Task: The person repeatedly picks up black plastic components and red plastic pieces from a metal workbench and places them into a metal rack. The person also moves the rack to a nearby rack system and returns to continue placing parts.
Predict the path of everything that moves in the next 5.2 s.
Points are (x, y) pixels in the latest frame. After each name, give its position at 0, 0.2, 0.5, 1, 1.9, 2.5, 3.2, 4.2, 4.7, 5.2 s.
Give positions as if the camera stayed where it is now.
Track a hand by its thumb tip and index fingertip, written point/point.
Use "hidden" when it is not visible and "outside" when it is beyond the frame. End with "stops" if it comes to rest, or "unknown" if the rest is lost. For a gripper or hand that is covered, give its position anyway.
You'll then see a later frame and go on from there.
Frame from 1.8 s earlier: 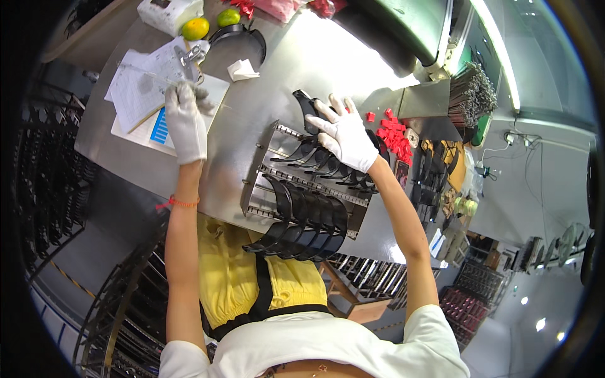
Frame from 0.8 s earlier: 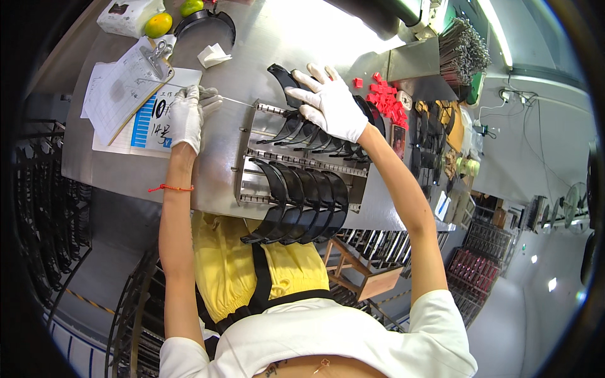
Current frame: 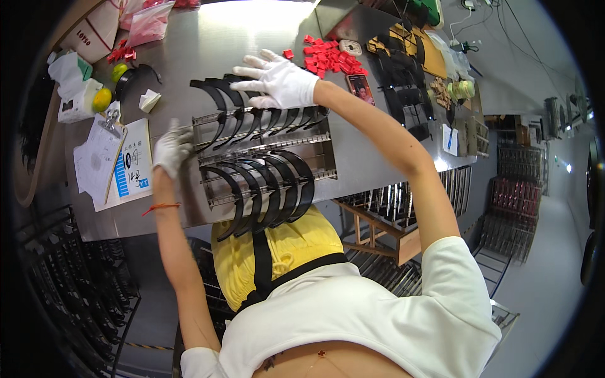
metal rack of curved black bands: (265, 156) (265, 156) (265, 156) (263, 145) (256, 134) stops
thin metal rod: (232, 134) (245, 132) (247, 133) hidden hidden hidden hidden hidden hidden hidden
thin metal rod: hidden hidden hidden hidden outside (382, 14) outside (169, 186) (184, 182) (215, 174)
left hand: (181, 120)/(188, 129) (171, 121)/(177, 129) (172, 119)/(177, 123) (179, 118)/(175, 121) (223, 27)/(224, 16) outside outside (136, 190)/(145, 187) (140, 191)/(148, 186) (166, 180)/(175, 178)
right hand: (252, 102)/(235, 84) (272, 99)/(255, 78) (274, 94)/(261, 72) (315, 84)/(307, 88) outside (424, 46)/(423, 40) (381, 90)/(380, 80) (246, 172)/(224, 161) (241, 173)/(221, 162) (239, 173)/(218, 163)

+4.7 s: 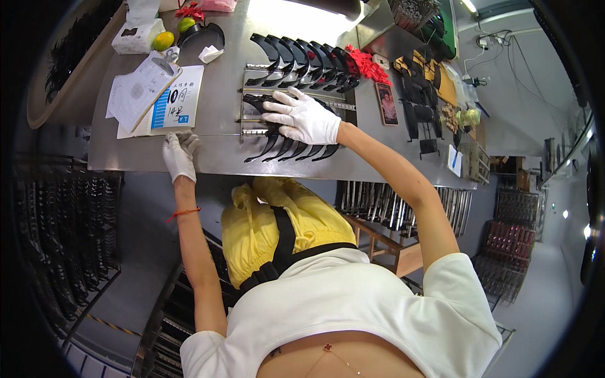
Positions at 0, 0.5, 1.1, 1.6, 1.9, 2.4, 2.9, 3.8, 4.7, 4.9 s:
thin metal rod: (217, 135) (248, 137) (274, 142) hidden hidden hidden hidden hidden hidden hidden
small black plastic sprue: outside outside outside outside outside outside (345, 18) (357, 160) hidden hidden
curved black plastic band: hidden hidden hidden hidden hidden outside (356, 77) (370, 106) (340, 145) (351, 143)
curved black plastic band: hidden hidden hidden hidden hidden outside (283, 27) (389, 177) (329, 141) (341, 142)
left hand: (172, 131)/(181, 130) (201, 128)/(209, 130) (223, 125)/(230, 133) (205, 151)/(221, 158) (198, 191)/(207, 193) (130, 200)/(145, 203) (316, 18)/(328, 27) (364, 162)/(361, 164) (181, 133)/(194, 141) (181, 132)/(189, 135)
right hand: (283, 129)/(267, 115) (281, 129)/(265, 116) (295, 120)/(282, 104) (339, 6)/(343, 2) outside outside (361, 52)/(350, 46) (382, 116)/(370, 120) (338, 115)/(345, 121) (323, 123)/(311, 107)

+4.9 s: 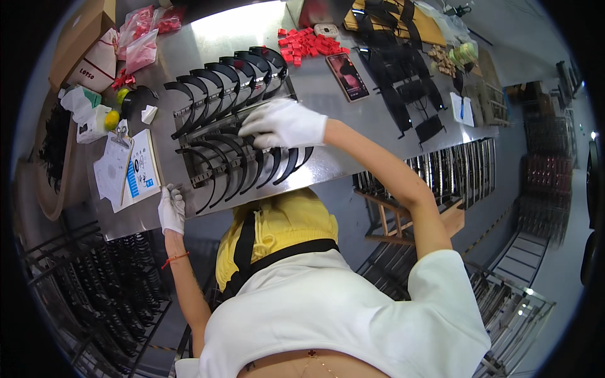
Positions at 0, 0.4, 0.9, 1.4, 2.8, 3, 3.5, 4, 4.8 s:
metal rack of curved black bands: (241, 128) (241, 128) (241, 128) (241, 128) (204, 223) (201, 260) (225, 253) (207, 275) hidden
left hand: (162, 186)/(171, 185) (164, 182)/(173, 187) (163, 179)/(173, 179) (178, 178)/(186, 173) (204, 240)/(208, 232) (213, 262)/(214, 258) (228, 249)/(227, 257) (213, 277)/(215, 285) (253, 265)/(253, 263)
right hand: (258, 145)/(243, 131) (256, 149)/(234, 133) (260, 147)/(238, 122) (261, 131)/(246, 111) (310, 218)/(316, 209) (293, 216)/(295, 209) (277, 193)/(278, 192) (271, 222)/(273, 220) (413, 182)/(414, 178)

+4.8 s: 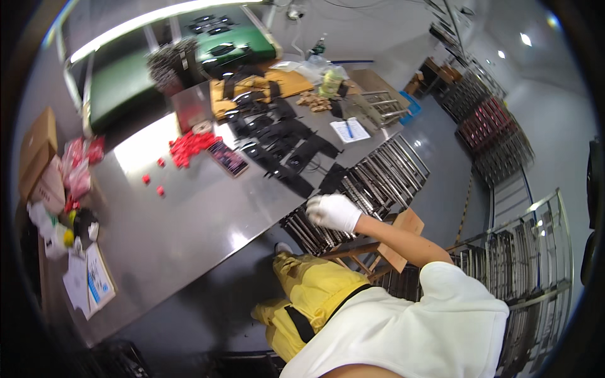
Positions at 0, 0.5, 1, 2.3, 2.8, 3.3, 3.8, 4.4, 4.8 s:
slotted metal rack: (386, 107) (386, 107) (365, 117) (220, 249) (216, 235) (214, 228) stops
black ring-and-cross sprue: hidden hidden hidden (260, 117) (260, 117) (258, 113) (276, 141) (116, 284) (133, 337)
dark plastic lens panel: hidden hidden hidden (287, 104) (286, 100) (285, 97) (296, 109) (193, 220) (177, 243)
dark plastic lens panel: hidden hidden hidden hidden hidden hidden (244, 104) (96, 225) (104, 297)
dark plastic lens panel: hidden hidden hidden hidden hidden hidden (243, 151) (80, 320) (107, 366)
dark plastic lens panel: hidden hidden hidden hidden hidden hidden (319, 155) (177, 326) outside
left hand: (236, 362)/(236, 361) (276, 231)/(273, 225) (306, 166)/(291, 153) (214, 287)/(190, 277) (196, 263)/(184, 249) (322, 183)/(318, 169) (297, 142)/(273, 131) (102, 291)/(87, 256) (124, 350)/(104, 322)
right hand: (315, 217)/(316, 214) (383, 118)/(386, 113) (368, 110)/(367, 110) (212, 295)/(194, 284) (272, 115)/(272, 103) (284, 102)/(286, 94) (298, 125)/(292, 112) (203, 228)/(191, 216) (192, 259)/(181, 248)

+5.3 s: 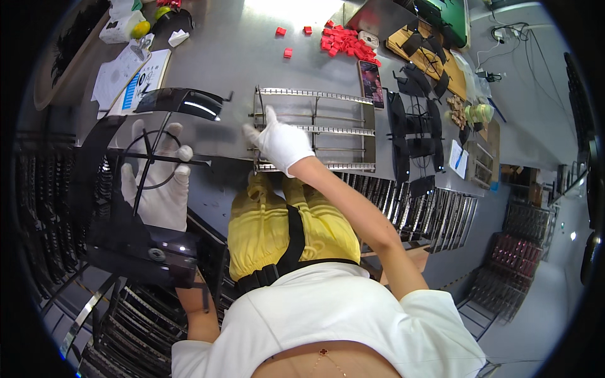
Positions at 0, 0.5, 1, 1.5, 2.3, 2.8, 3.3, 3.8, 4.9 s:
black ring-and-cross sprue: (153, 158) (150, 147) (164, 181) (107, 194) (129, 132) (47, 143) hidden hidden hidden
dark plastic lens panel: (180, 102) (278, 85) (272, 105) (267, 126) (267, 126) hidden hidden hidden hidden
dark plastic lens panel: (95, 170) (128, 126) (168, 88) (280, 114) (275, 126) hidden hidden hidden hidden
dark plastic lens panel: (142, 253) (73, 211) (77, 187) (83, 234) (299, 94) hidden hidden hidden hidden
dark plastic lens panel: hidden hidden hidden hidden hidden hidden (443, 121) (442, 114) (454, 132)
dark plastic lens panel: hidden hidden hidden hidden hidden hidden hidden (420, 89) (421, 106)
dark plastic lens panel: hidden hidden hidden hidden hidden hidden hidden (420, 148) (431, 161)
left hand: (126, 167)/(148, 120) (158, 141)/(185, 108) (136, 141)/(193, 129) (101, 163)/(140, 117) (172, 109)/(155, 84) (44, 154)/(50, 124) (423, 169)/(427, 155) (385, 191)/(391, 188) (407, 202)/(421, 194)
right hand: (259, 136)/(265, 111) (281, 117)/(279, 101) (257, 122)/(260, 86) (285, 131)/(284, 118) (287, 126)/(286, 113) (269, 132)/(283, 123) (439, 131)/(444, 132) (442, 124)/(448, 111) (453, 134)/(454, 125)

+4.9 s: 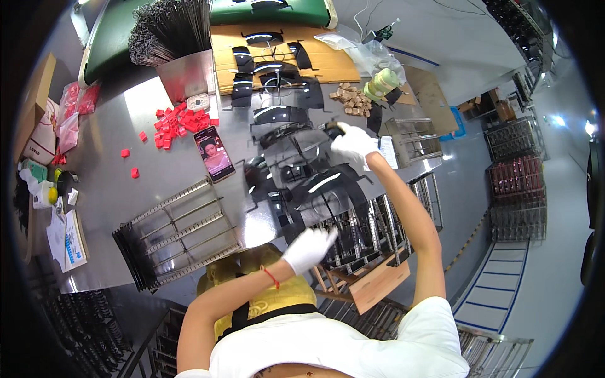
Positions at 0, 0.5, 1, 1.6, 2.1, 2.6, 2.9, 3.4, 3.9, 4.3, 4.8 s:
black ring-and-cross sprue: (304, 156) (229, 210) (80, 296) (96, 296) (93, 318) (81, 321) (68, 311) (97, 290) (77, 274) hidden hidden
black ring-and-cross sprue: (326, 203) (326, 203) (326, 203) (326, 203) (326, 203) (326, 203) (326, 203) (326, 203) (326, 203) (326, 203) (314, 178)
dark plastic lens panel: (340, 137) (257, 184) (152, 236) hidden hidden hidden hidden hidden hidden hidden hidden
dark plastic lens panel: (284, 134) (182, 160) (63, 260) (107, 255) hidden hidden hidden hidden hidden hidden hidden
dark plastic lens panel: (260, 180) (162, 240) (60, 316) (70, 327) (71, 263) (134, 227) (145, 242) hidden hidden hidden hidden
dark plastic lens panel: (326, 187) (256, 282) (106, 354) (82, 348) hidden (74, 346) hidden (113, 234) (149, 252) hidden hidden
left hand: (318, 246)/(331, 230) (249, 215)/(220, 187) (66, 317)/(55, 282) (81, 313)/(83, 288) (66, 305)/(81, 289) (69, 309)/(69, 294) (55, 308)/(58, 284) (87, 284)/(81, 281) (66, 290)/(62, 281) (163, 245)/(129, 212) (213, 238)/(214, 222)
right hand: (337, 143)/(339, 127) (261, 207)/(263, 175) (166, 258)/(167, 255) (131, 260)/(107, 249) (150, 262)/(141, 238) (155, 245)/(151, 238) (163, 254)/(165, 243) (137, 253)/(119, 231) (142, 256)/(145, 233) (375, 116)/(350, 120) (343, 181)/(346, 161)

